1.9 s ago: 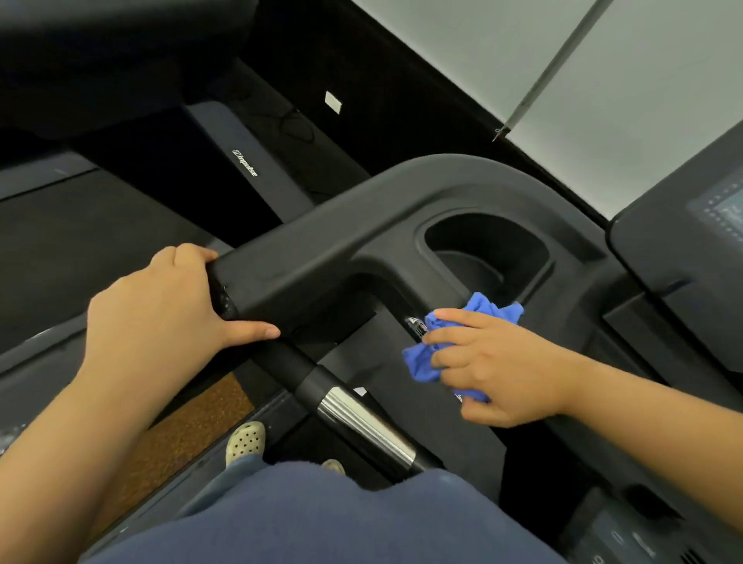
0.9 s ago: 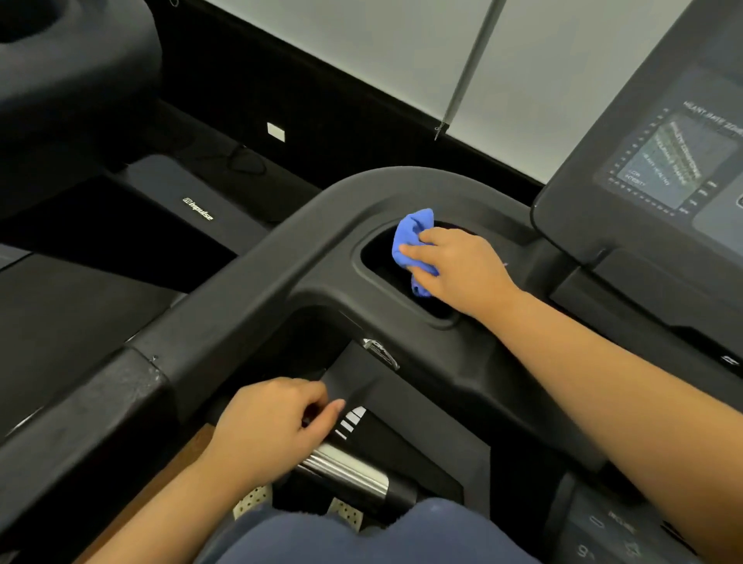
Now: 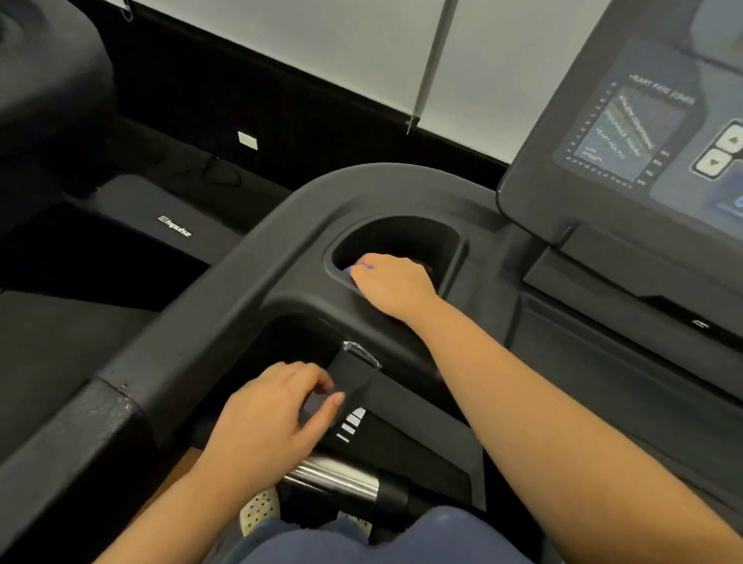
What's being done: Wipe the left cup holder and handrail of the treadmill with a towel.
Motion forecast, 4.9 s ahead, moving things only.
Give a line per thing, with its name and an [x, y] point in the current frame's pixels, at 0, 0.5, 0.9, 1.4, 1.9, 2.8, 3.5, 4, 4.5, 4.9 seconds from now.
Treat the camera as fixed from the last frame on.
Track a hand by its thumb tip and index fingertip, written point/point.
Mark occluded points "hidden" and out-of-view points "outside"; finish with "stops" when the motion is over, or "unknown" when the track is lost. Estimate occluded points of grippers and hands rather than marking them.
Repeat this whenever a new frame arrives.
blue towel: [358, 270] [364, 267] [363, 198] [438, 191] [323, 233] [344, 218] [220, 263] [311, 269] [255, 322] [288, 270]
left hand: [344, 397]/[335, 395] [324, 203]/[324, 186] [303, 250]/[265, 209] [301, 247]/[265, 207] [271, 223]/[265, 203] [361, 240]/[348, 176] [242, 268]/[259, 242] [304, 319]/[333, 227] [251, 364]/[251, 288] [304, 292]/[275, 231]
right hand: [354, 263]/[353, 273] [315, 293]/[300, 281] [390, 224]/[366, 227] [426, 211]/[425, 211] [290, 263]/[289, 250] [376, 351]/[387, 296] [368, 336]/[379, 283] [377, 337]/[384, 285] stops

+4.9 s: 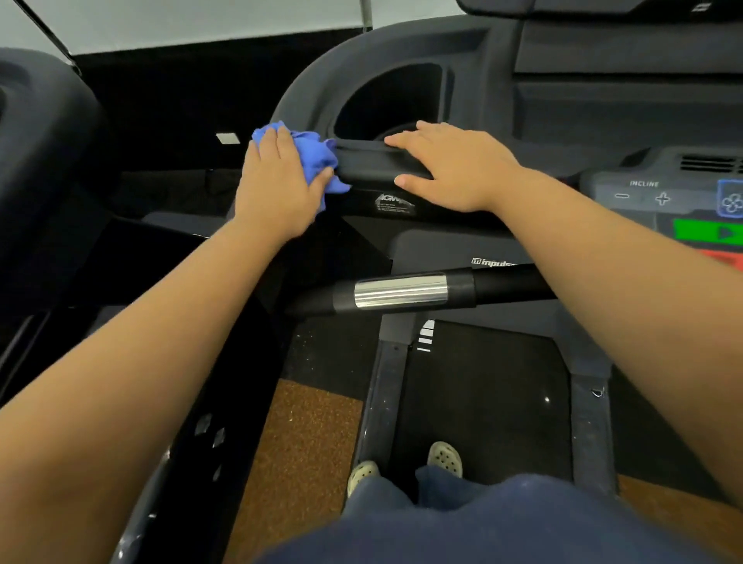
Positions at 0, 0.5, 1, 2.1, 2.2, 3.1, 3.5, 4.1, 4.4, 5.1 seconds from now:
blue towel: [304, 158] [256, 149] [302, 178] [257, 197] [239, 230] [251, 249] [195, 446] [266, 285] [185, 443] [256, 368]
left hand: [324, 168]/[279, 130] [269, 140]/[273, 158] [316, 201]/[288, 147] [266, 201]/[267, 181] [245, 234]/[243, 210] [263, 269]/[235, 225] [190, 502]/[200, 415] [279, 323]/[254, 247] [182, 494]/[173, 403] [246, 411]/[250, 337]
right hand: [400, 173]/[389, 130] [397, 173]/[386, 131] [341, 279]/[348, 257] [341, 287]/[351, 272] stops

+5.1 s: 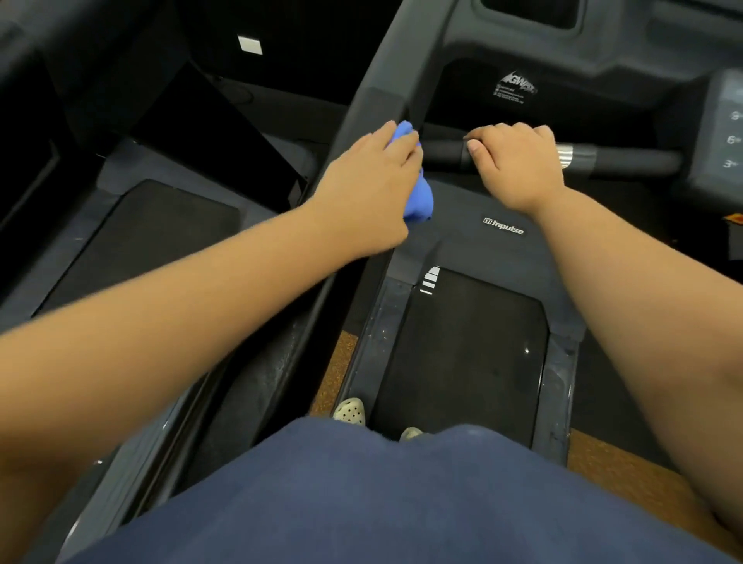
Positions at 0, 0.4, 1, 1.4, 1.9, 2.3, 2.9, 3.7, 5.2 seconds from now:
blue towel: [413, 177] [329, 285] [375, 175] [386, 213] [389, 192] [410, 144] [366, 225] [305, 355] [382, 137]
left hand: [398, 213]/[408, 151] [349, 332]/[298, 255] [391, 205]/[351, 134] [385, 252]/[365, 178] [388, 239]/[376, 165] [413, 178]/[398, 103] [376, 264]/[349, 197] [320, 414]/[290, 322] [393, 153]/[365, 97]
right hand: [477, 137]/[473, 135] [470, 149]/[471, 110] [467, 153]/[481, 110] [465, 180]/[476, 134] [462, 183]/[473, 134] [465, 179]/[474, 133] [462, 168]/[473, 137] [418, 138]/[429, 94] [399, 148]/[421, 119]

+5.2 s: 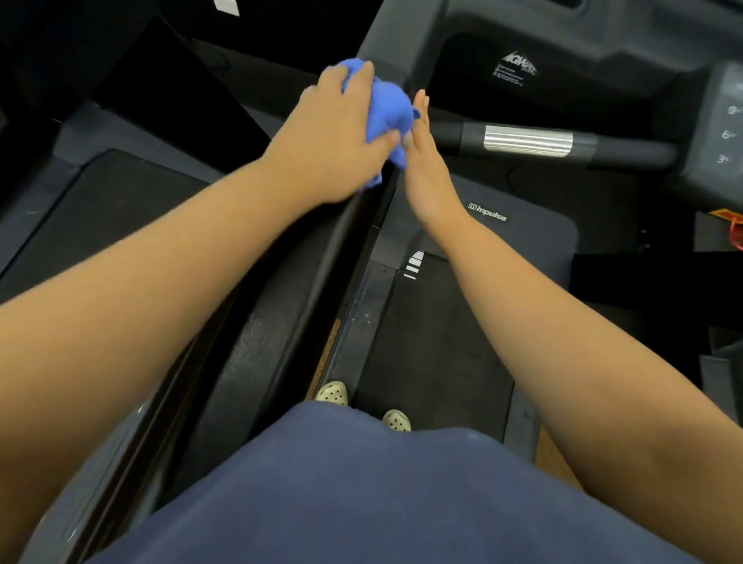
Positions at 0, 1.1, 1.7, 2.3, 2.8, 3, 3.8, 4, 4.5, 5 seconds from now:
blue towel: [381, 114] [295, 307] [287, 381] [259, 348] [341, 241] [260, 269] [237, 416] [238, 411] [261, 316] [198, 518]
left hand: [392, 133]/[363, 68] [310, 462]/[151, 381] [292, 508]/[182, 465] [280, 482]/[155, 459] [276, 507]/[162, 465] [281, 509]/[165, 469] [284, 493]/[156, 498] [274, 505]/[150, 498] [191, 440]/[178, 448] [139, 495]/[177, 464]
right hand: [397, 127]/[420, 98] [251, 309]/[262, 254] [291, 420]/[284, 372] [238, 341]/[226, 305] [327, 229]/[298, 205] [225, 258]/[247, 247] [218, 404]/[201, 384] [225, 389]/[203, 373] [262, 313]/[255, 259] [176, 501]/[229, 443]

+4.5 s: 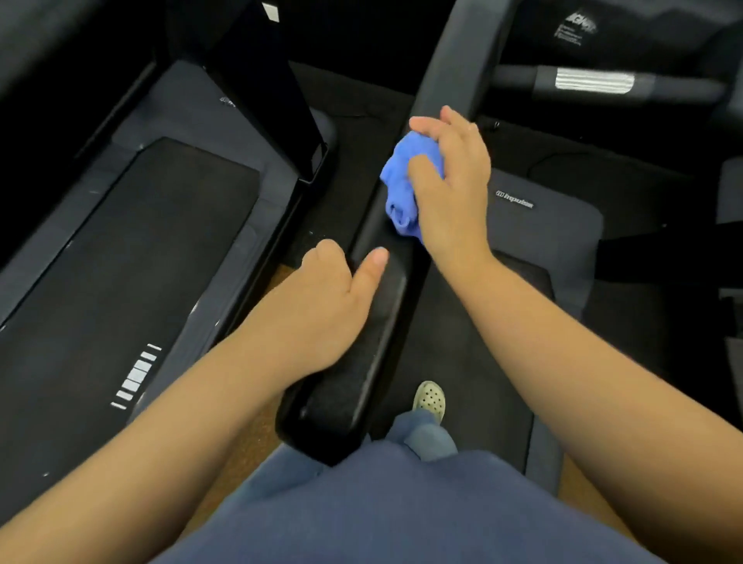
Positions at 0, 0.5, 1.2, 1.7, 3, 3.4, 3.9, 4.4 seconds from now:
blue towel: [410, 180] [394, 296] [479, 111] [415, 289] [397, 220] [446, 35] [416, 107] [444, 246]
left hand: [383, 244]/[349, 276] [371, 255]/[356, 280] [379, 295]/[343, 216] [371, 387]/[417, 364] [359, 378]/[405, 371] [353, 365]/[399, 367] [352, 362]/[397, 369] [354, 364]/[406, 374]
right hand: [420, 168]/[407, 134] [377, 283]/[420, 237] [476, 93]/[481, 83] [410, 273]/[411, 226] [376, 206]/[364, 204] [455, 16]/[462, 22] [370, 138]/[383, 135] [446, 228]/[454, 205]

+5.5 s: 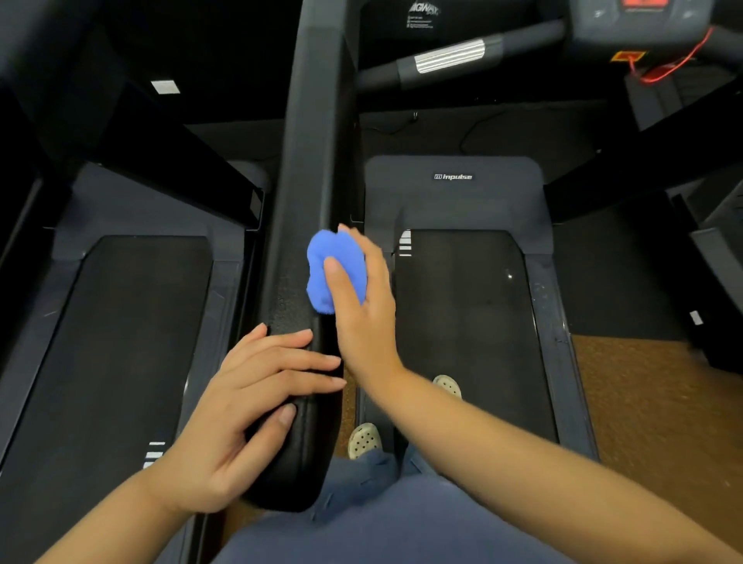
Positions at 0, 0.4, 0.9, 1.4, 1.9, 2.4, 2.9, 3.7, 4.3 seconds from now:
blue towel: [336, 270] [355, 361] [391, 224] [411, 133] [526, 138] [718, 112] outside outside outside
left hand: [296, 394]/[346, 375] [330, 403]/[347, 398] [507, 305]/[436, 223] [387, 72]/[405, 102] [461, 66]/[494, 98] [666, 44]/[675, 45] outside outside outside
right hand: [328, 262]/[335, 229] [345, 339]/[334, 316] [447, 216]/[458, 96] [492, 136]/[461, 153] [607, 103]/[573, 101] outside outside outside outside

